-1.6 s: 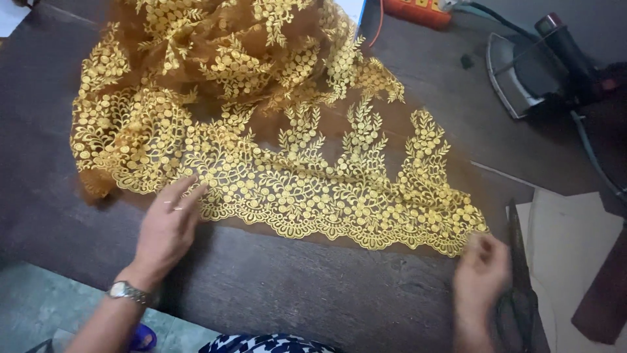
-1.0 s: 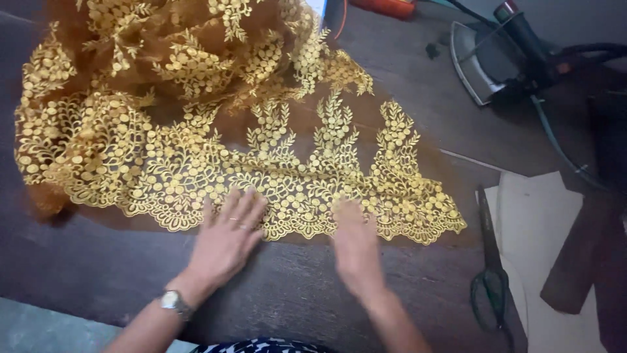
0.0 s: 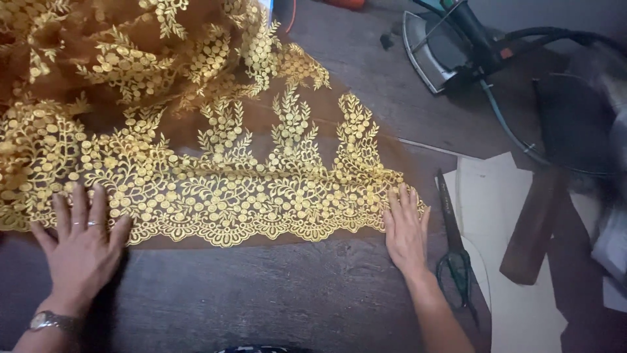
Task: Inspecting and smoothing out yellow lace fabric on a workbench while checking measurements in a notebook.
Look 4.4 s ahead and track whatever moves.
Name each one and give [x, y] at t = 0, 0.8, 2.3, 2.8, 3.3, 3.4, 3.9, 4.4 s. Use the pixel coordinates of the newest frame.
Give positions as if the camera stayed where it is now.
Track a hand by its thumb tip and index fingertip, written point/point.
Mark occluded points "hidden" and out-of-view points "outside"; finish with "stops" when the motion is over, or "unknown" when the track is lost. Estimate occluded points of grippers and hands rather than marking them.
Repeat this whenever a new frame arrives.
yellow embroidered lace fabric: [184, 118] [176, 111] [158, 123] [156, 125] [165, 125] [167, 125] [162, 127] [166, 117]
left hand: [129, 216]/[98, 180] [114, 217]/[92, 189] [108, 221]/[89, 193] [108, 222]/[88, 193] [110, 220]/[89, 191] stops
right hand: [387, 213]/[391, 189] [411, 215]/[412, 200] stops

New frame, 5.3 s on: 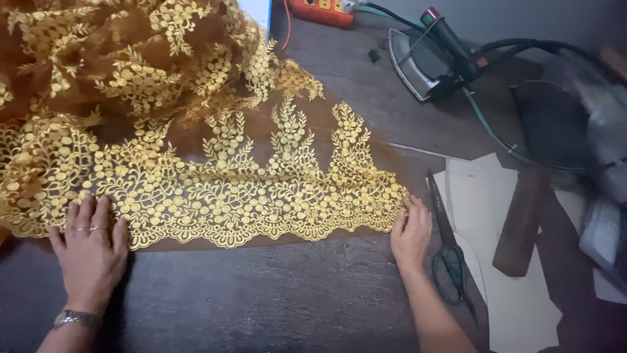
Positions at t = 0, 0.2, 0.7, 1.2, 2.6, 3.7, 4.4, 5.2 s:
yellow embroidered lace fabric: [182, 126] [182, 125] [188, 126] [183, 126] [179, 136] [175, 137] [179, 128] [179, 128]
left hand: [124, 223]/[106, 198] [139, 227]/[128, 200] [273, 234]/[268, 197] [275, 234]/[269, 198] [108, 266]/[120, 246] [126, 257]/[141, 236] [101, 252]/[95, 243] [42, 213]/[36, 188]
right hand: [404, 213]/[405, 201] [394, 214]/[408, 192] [323, 231]/[331, 205] [381, 225]/[395, 207] [359, 216]/[376, 194] [358, 216]/[374, 194] [396, 209]/[405, 194] [415, 187]/[420, 188]

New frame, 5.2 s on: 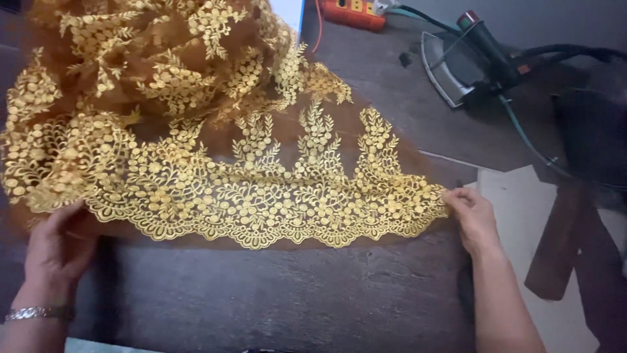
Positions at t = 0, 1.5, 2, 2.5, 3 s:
yellow embroidered lace fabric: [210, 127] [212, 129] [214, 139] [216, 135] [218, 123]
left hand: [82, 204]/[79, 180] [44, 218]/[55, 196] [75, 275]/[63, 246] [146, 177]/[144, 159] [150, 180]/[135, 152]
right hand: [442, 196]/[447, 198] [461, 186]/[454, 186] [444, 220]/[453, 219] [372, 186]/[373, 167] [399, 186]/[409, 167]

